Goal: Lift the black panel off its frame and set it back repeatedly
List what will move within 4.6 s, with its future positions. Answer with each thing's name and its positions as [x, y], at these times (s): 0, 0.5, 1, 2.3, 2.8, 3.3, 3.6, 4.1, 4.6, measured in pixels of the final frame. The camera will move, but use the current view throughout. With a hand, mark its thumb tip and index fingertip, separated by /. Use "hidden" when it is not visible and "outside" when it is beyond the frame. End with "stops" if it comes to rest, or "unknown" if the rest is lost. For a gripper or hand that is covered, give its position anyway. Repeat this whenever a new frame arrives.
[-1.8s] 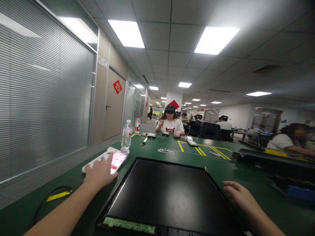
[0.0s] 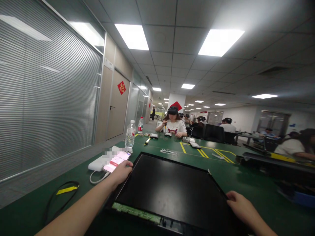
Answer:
black flat panel: [175, 187] [175, 186] [173, 188] [191, 177] [217, 180] [243, 182] [240, 182] [238, 182] [235, 180]
black monitor frame with circuit board: [174, 191] [175, 191] [174, 193] [175, 202] stops
left hand: [131, 169]/[133, 167] [141, 168]/[140, 164] unknown

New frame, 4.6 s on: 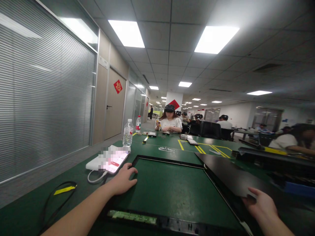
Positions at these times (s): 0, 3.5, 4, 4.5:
black flat panel: [230, 172] [168, 175] stops
right hand: [245, 189]/[253, 188] [217, 184]/[211, 179] [221, 184]/[219, 177] [219, 181]/[219, 178]

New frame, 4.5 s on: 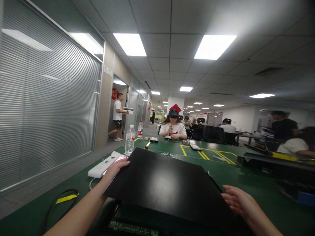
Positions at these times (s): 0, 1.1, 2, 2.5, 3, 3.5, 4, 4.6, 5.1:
black flat panel: [168, 184] [170, 188] [172, 190] [173, 187] [172, 190] [171, 190] [171, 191] [172, 188] [173, 186]
left hand: [130, 161]/[131, 159] [132, 166]/[132, 164] [136, 171]/[137, 169] [138, 169]/[141, 165] [138, 174]/[140, 170] [139, 175]/[142, 169] [141, 175]/[140, 169] stops

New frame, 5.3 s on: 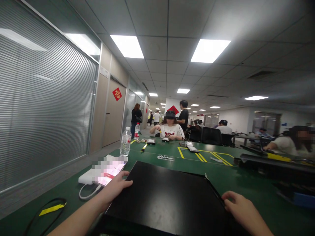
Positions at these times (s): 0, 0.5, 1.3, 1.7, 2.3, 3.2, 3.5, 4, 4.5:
black flat panel: [168, 193] [170, 196] [170, 204] [171, 205] [170, 205] [169, 206] [168, 206] [171, 202] [171, 198]
black monitor frame with circuit board: [168, 206] [168, 206] [168, 206] [168, 206] [168, 206] [168, 206] [167, 213] [170, 209] [170, 204]
left hand: [135, 180]/[134, 175] [135, 181]/[134, 174] [131, 190]/[132, 187] [132, 192]/[132, 189] [131, 192]/[131, 190] [126, 188]/[127, 188] [122, 189]/[127, 189] [126, 186]/[132, 179] [129, 180]/[129, 169]
right hand: [228, 200]/[223, 200] [228, 201]/[223, 201] [228, 201]/[223, 201] [228, 202]/[222, 202] [227, 201]/[222, 202] [231, 202]/[228, 204] [228, 206]/[225, 205] [229, 207]/[227, 207] [228, 207]/[227, 207]

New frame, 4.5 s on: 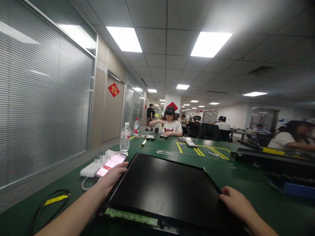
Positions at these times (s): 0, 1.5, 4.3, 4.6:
black flat panel: [169, 187] [169, 187] [234, 176] [233, 178]
black monitor frame with circuit board: [168, 191] [166, 204] stops
left hand: [129, 171]/[129, 162] [136, 175]/[138, 168] [133, 184]/[136, 179] [133, 184]/[136, 179]
right hand: [223, 194]/[221, 195] [223, 194]/[221, 194] [253, 188]/[260, 187] [250, 189]/[258, 189]

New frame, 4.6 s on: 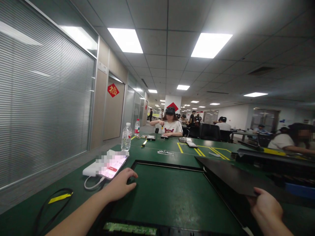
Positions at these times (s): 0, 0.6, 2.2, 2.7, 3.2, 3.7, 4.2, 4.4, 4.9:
black flat panel: [234, 178] [232, 178] hidden [179, 179] [168, 177] [169, 181] [169, 182] [169, 185] [169, 185]
left hand: [135, 184]/[138, 179] [135, 183]/[139, 178] [136, 165]/[136, 164] [134, 165]/[138, 162] unknown

